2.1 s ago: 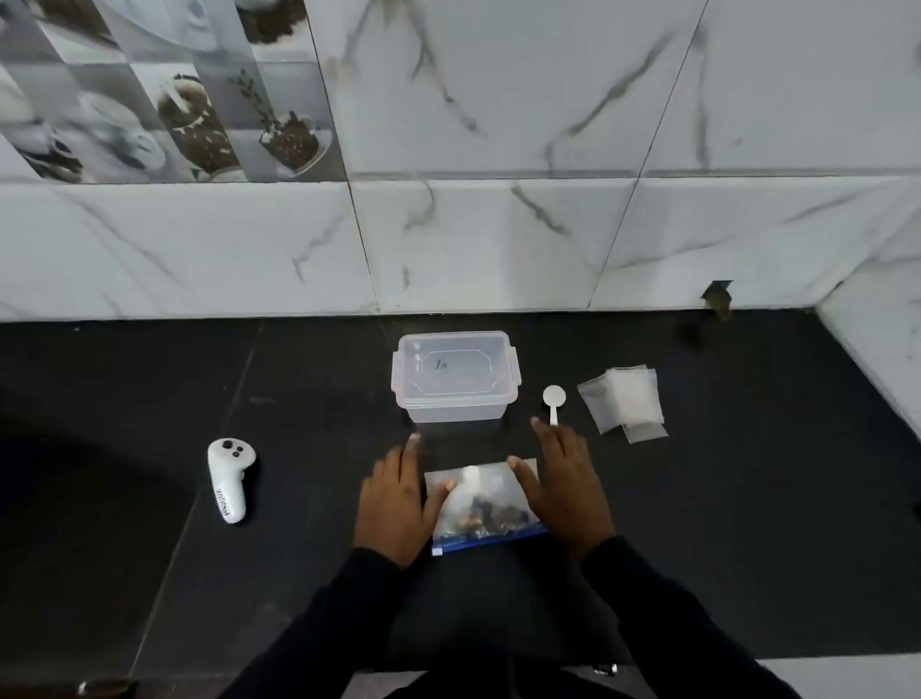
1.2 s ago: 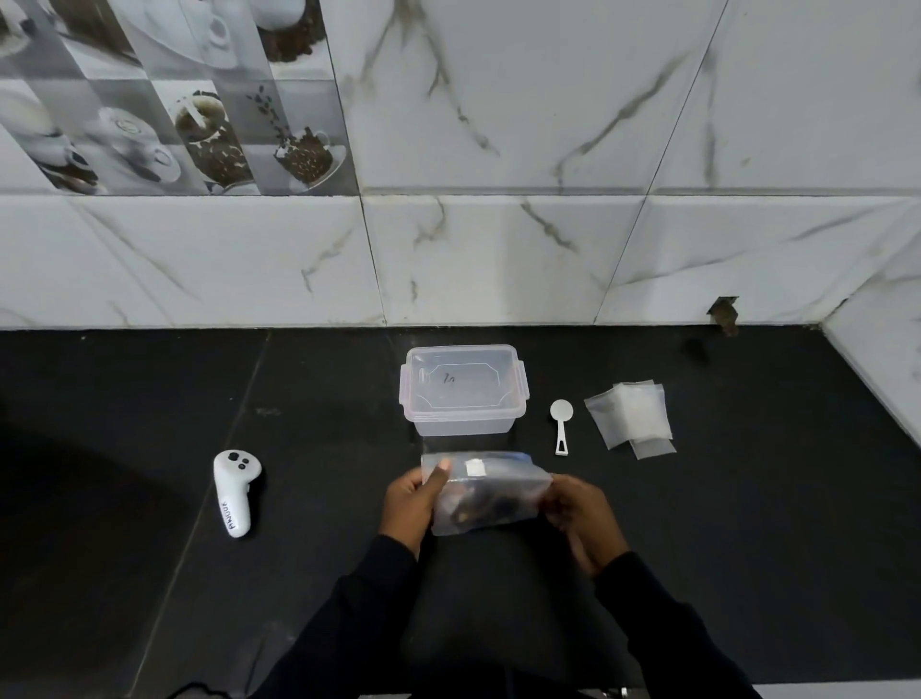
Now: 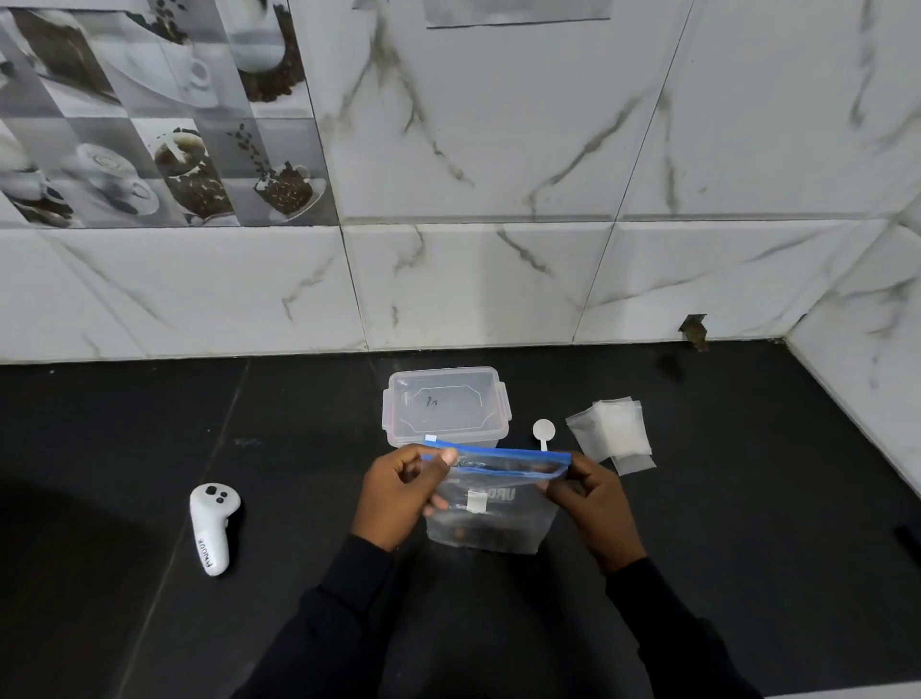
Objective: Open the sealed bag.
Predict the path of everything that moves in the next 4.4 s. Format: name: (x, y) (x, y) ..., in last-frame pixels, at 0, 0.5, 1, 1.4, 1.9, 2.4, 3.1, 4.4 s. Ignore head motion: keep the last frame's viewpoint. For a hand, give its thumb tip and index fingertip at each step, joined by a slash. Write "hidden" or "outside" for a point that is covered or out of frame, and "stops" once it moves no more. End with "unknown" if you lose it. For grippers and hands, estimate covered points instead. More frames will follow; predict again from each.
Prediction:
clear zip bag with blue seal: (491, 499) (487, 506) (482, 493) (476, 493) (483, 499) (484, 500) (478, 514) (472, 502)
left hand: (454, 456)/(452, 468) (440, 494)/(457, 500) (434, 488)/(429, 461) (439, 478)/(449, 480) (448, 491)/(442, 459) (453, 473)/(456, 466) (448, 477)/(447, 472) (408, 467)/(418, 473)
right hand: (544, 482)/(536, 460) (525, 496)/(511, 498) (535, 494)/(507, 446) (517, 484)/(513, 487) (521, 489)/(512, 481) (504, 483)/(500, 450) (447, 460)/(447, 463) (544, 476)/(547, 476)

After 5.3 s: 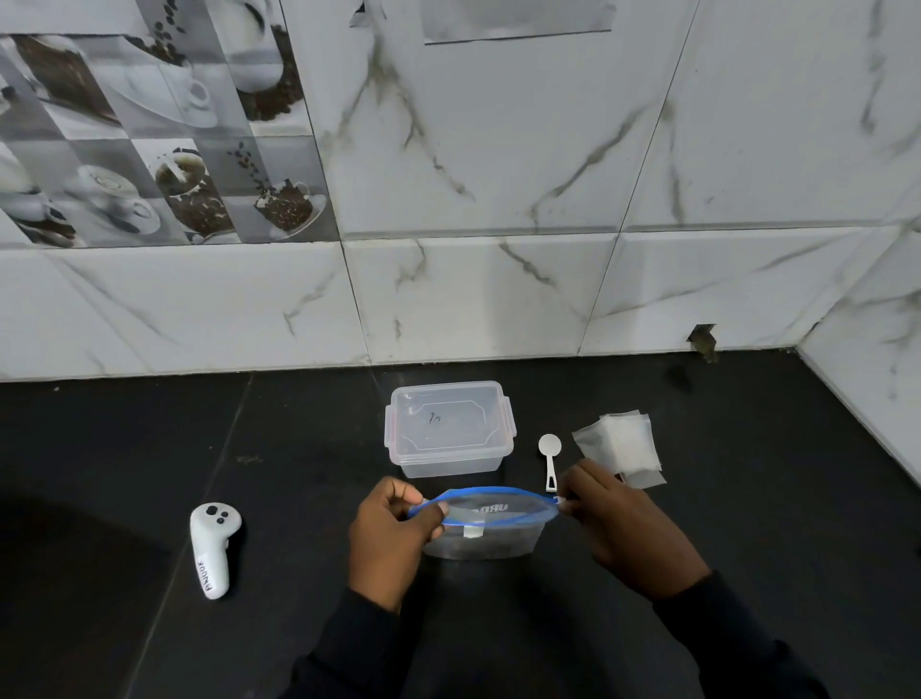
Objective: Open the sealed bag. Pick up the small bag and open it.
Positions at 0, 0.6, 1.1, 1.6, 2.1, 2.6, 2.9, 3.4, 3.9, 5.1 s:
clear zip bag with blue seal: (484, 525) (485, 534) (493, 523) (489, 533) (485, 539) (501, 552) (495, 544) (490, 544) (495, 552) (508, 548)
left hand: (442, 508)/(422, 510) (437, 518)/(445, 530) (464, 520)/(486, 512) (439, 501)/(463, 494) (474, 534)/(473, 520) (466, 553)/(473, 528) (470, 546)/(479, 526) (456, 567)/(479, 507) (465, 538)/(471, 531) (588, 424)/(595, 431)
right hand: (568, 511)/(562, 503) (541, 516)/(525, 495) (540, 511)/(522, 497) (515, 548)/(485, 525) (509, 548)/(489, 504) (527, 524)/(520, 518) (498, 522)/(503, 517) (527, 542)/(493, 518) (508, 518)/(513, 517) (619, 438)/(614, 436)

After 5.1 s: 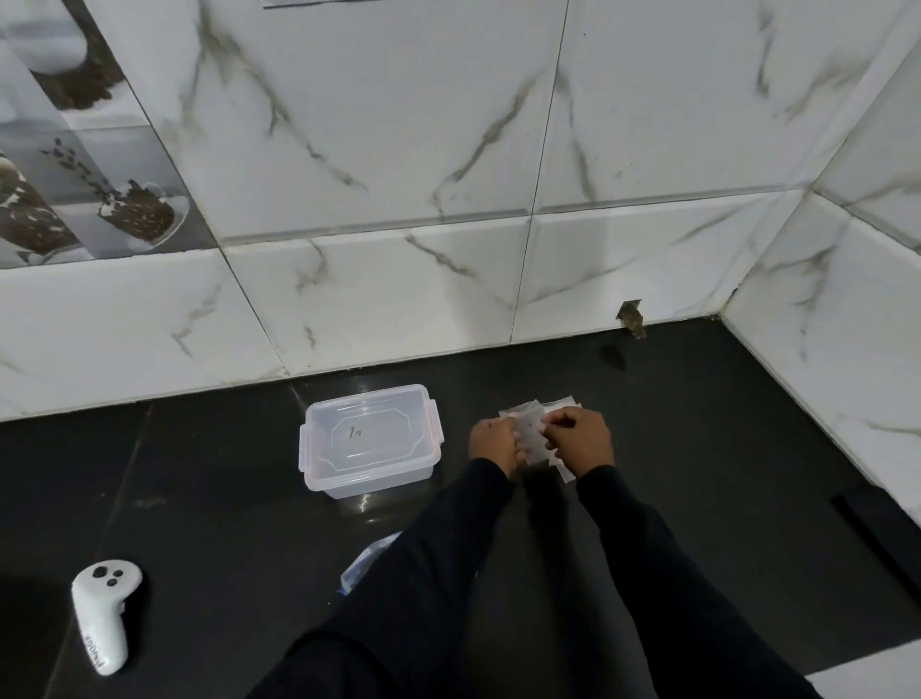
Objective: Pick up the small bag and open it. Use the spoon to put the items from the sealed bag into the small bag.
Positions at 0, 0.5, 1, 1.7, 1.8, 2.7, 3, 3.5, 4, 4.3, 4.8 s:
clear zip bag with blue seal: (366, 566) (366, 566) (366, 566) (366, 566) (366, 566) (366, 566) (428, 561) (436, 564) (377, 577) stops
white plastic measuring spoon: (467, 468) (467, 468) (467, 468) (481, 449) (477, 451) (410, 571) (433, 564) (469, 554) (422, 556) (423, 546) (399, 579)
small clear plastic bag: (532, 431) (485, 446) (459, 504) (300, 596) (318, 630) (399, 647) (426, 606) (413, 594) (365, 617) (379, 629) (411, 614)
left hand: (514, 421)/(522, 427) (468, 440)/(465, 432) (429, 488)/(450, 489) (262, 583)/(291, 570) (274, 625)/(301, 613) (370, 635)/(394, 620) (404, 605)/(427, 597) (395, 593)/(423, 555) (330, 630)/(346, 616) (342, 611)/(360, 609) (372, 569)/(385, 563)
right hand: (548, 431)/(542, 430) (507, 466)/(506, 462) (474, 480)/(476, 491) (477, 475)/(496, 476) (479, 477)/(490, 482) (422, 555)/(429, 540) (447, 556)/(451, 538) (486, 562)/(487, 563) (455, 542)/(445, 554) (455, 536)/(444, 548) (425, 582)/(407, 591)

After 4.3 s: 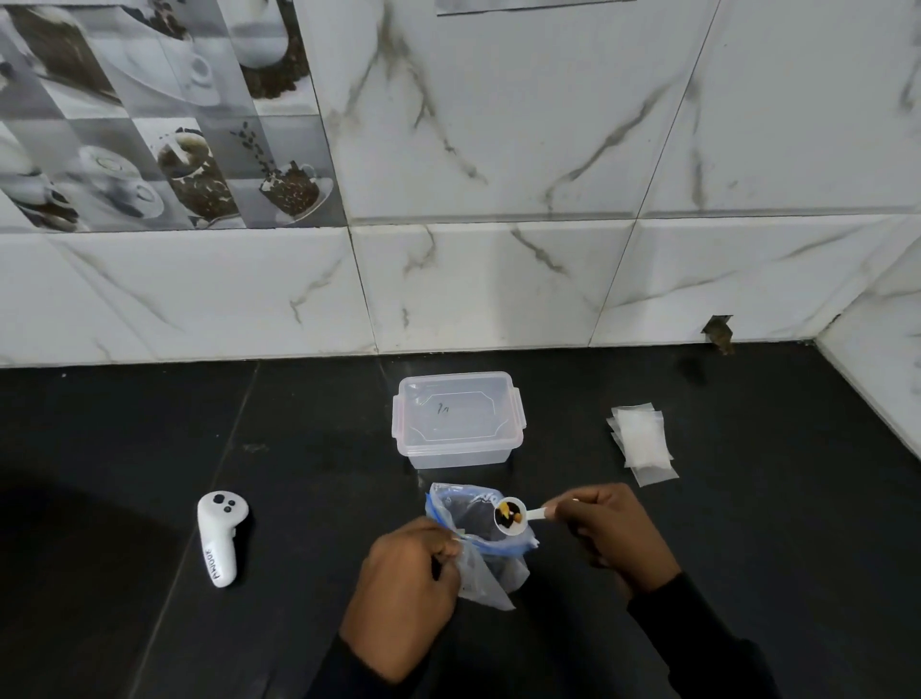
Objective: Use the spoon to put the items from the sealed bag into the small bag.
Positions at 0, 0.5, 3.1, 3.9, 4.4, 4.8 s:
clear zip bag with blue seal: (482, 533) (482, 533) (516, 546) (481, 497) stops
white plastic measuring spoon: (521, 515) (517, 531) hidden (521, 473) (518, 536) (529, 516)
small clear plastic bag: (482, 579) (512, 572) hidden (511, 554) stops
left hand: (449, 558)/(464, 559) (476, 526)/(485, 524) (490, 519)/(502, 503) (490, 532)/(504, 529) (502, 538)/(505, 522) (505, 539)/(506, 531)
right hand: (552, 510)/(542, 519) (540, 538)/(527, 542) (506, 500)/(519, 517) (545, 468)/(538, 472) (537, 564)/(526, 545) (547, 547)/(542, 522)

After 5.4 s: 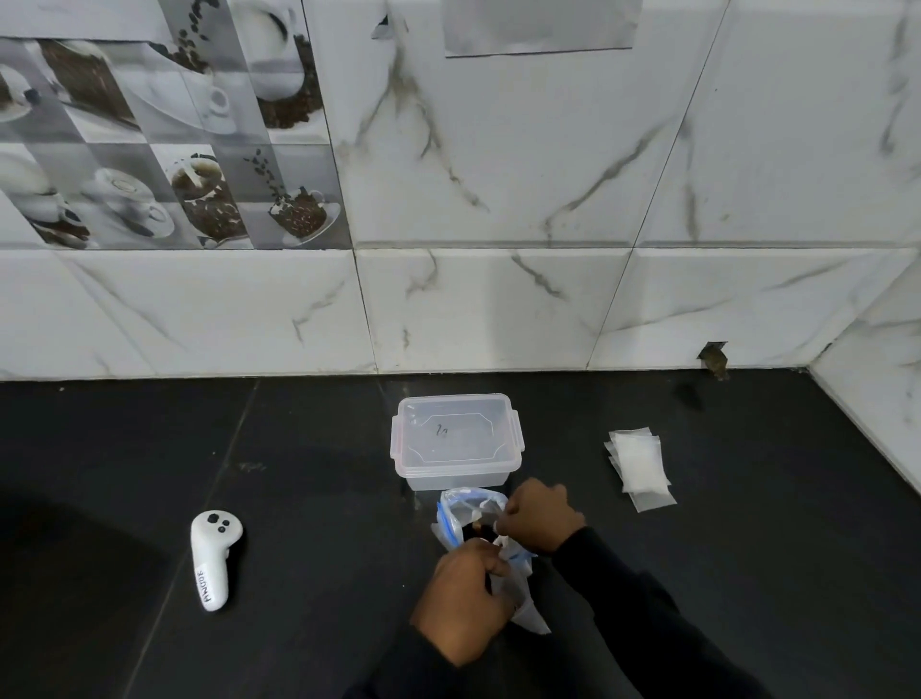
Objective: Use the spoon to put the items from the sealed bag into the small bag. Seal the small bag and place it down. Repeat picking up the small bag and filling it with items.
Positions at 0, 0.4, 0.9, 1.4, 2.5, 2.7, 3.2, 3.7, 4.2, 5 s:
white plastic measuring spoon: (498, 540) (492, 545) (492, 545) (492, 545) (492, 545) (492, 545) (488, 554) (483, 564) (483, 562) hidden
small clear plastic bag: (522, 602) (507, 584) (589, 580) (710, 565) (726, 567) stops
small clear plastic bag: hidden hidden hidden hidden (637, 456) (647, 448) (572, 538) (493, 621) (491, 639) (518, 571)
left hand: (506, 582)/(512, 574) (497, 576)/(506, 558) (580, 557)/(573, 548) (690, 568)/(673, 560) (625, 468)/(609, 470) (626, 431)/(604, 439) (557, 509)/(577, 505) (462, 631)/(488, 614) (462, 629)/(484, 629) (505, 555)/(517, 535)
right hand: (491, 520)/(512, 529) (538, 532)/(528, 522) (600, 571)/(607, 564) (719, 563)/(712, 560) (649, 467)/(658, 473) (651, 472)/(663, 480) (571, 519)/(571, 514) (507, 582)/(507, 570) (497, 566)/(498, 547) (514, 517)/(512, 512)

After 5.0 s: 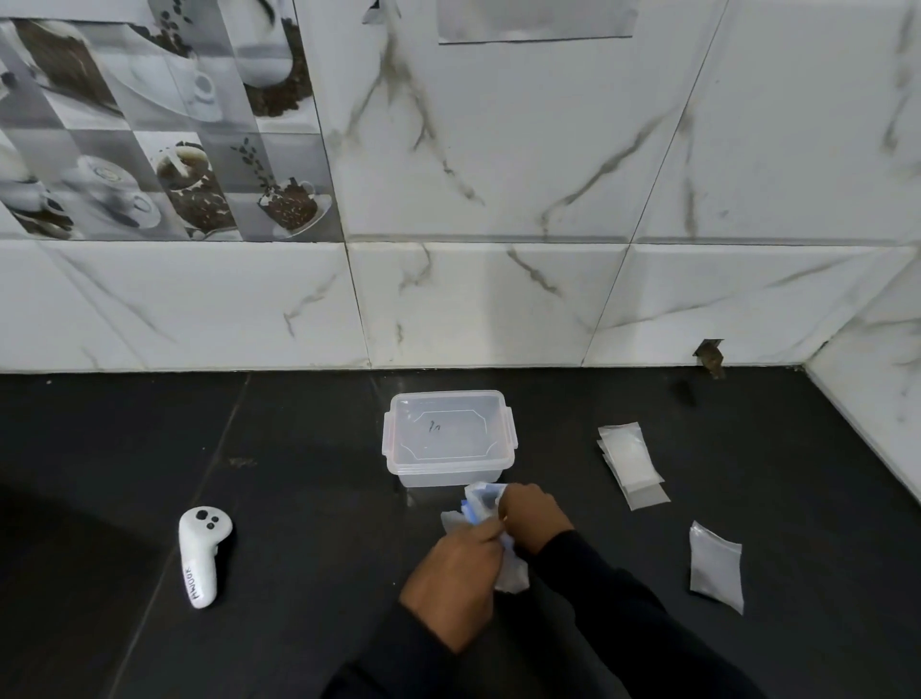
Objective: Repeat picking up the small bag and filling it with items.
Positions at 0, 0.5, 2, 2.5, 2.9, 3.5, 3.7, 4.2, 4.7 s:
clear zip bag with blue seal: (486, 522) (527, 552) (506, 542) (506, 542) (506, 542) (506, 542) (506, 542) (526, 528) (517, 533)
white plastic measuring spoon: hidden hidden (541, 566) (545, 554) (509, 543) (508, 526) (509, 525) (517, 510) (526, 494)
small clear plastic bag: (509, 571) (517, 580) (537, 587) (529, 582) (522, 621) (487, 626) (513, 604) (503, 576) (494, 605)
left hand: (496, 554)/(509, 534) (511, 539)/(516, 524) (515, 556)/(525, 552) (510, 560)/(521, 542) (500, 608)/(531, 589) (464, 604)/(477, 594) (475, 585)/(491, 574) (492, 559)/(513, 539) (469, 595)/(485, 588)
right hand: (507, 515)/(505, 510) (526, 552)/(520, 544) (554, 594)/(550, 592) (564, 584)/(559, 575) (517, 540)/(513, 534) (510, 538)/(519, 529) (515, 525)/(522, 535) (545, 524)/(548, 543) (531, 514)/(543, 526)

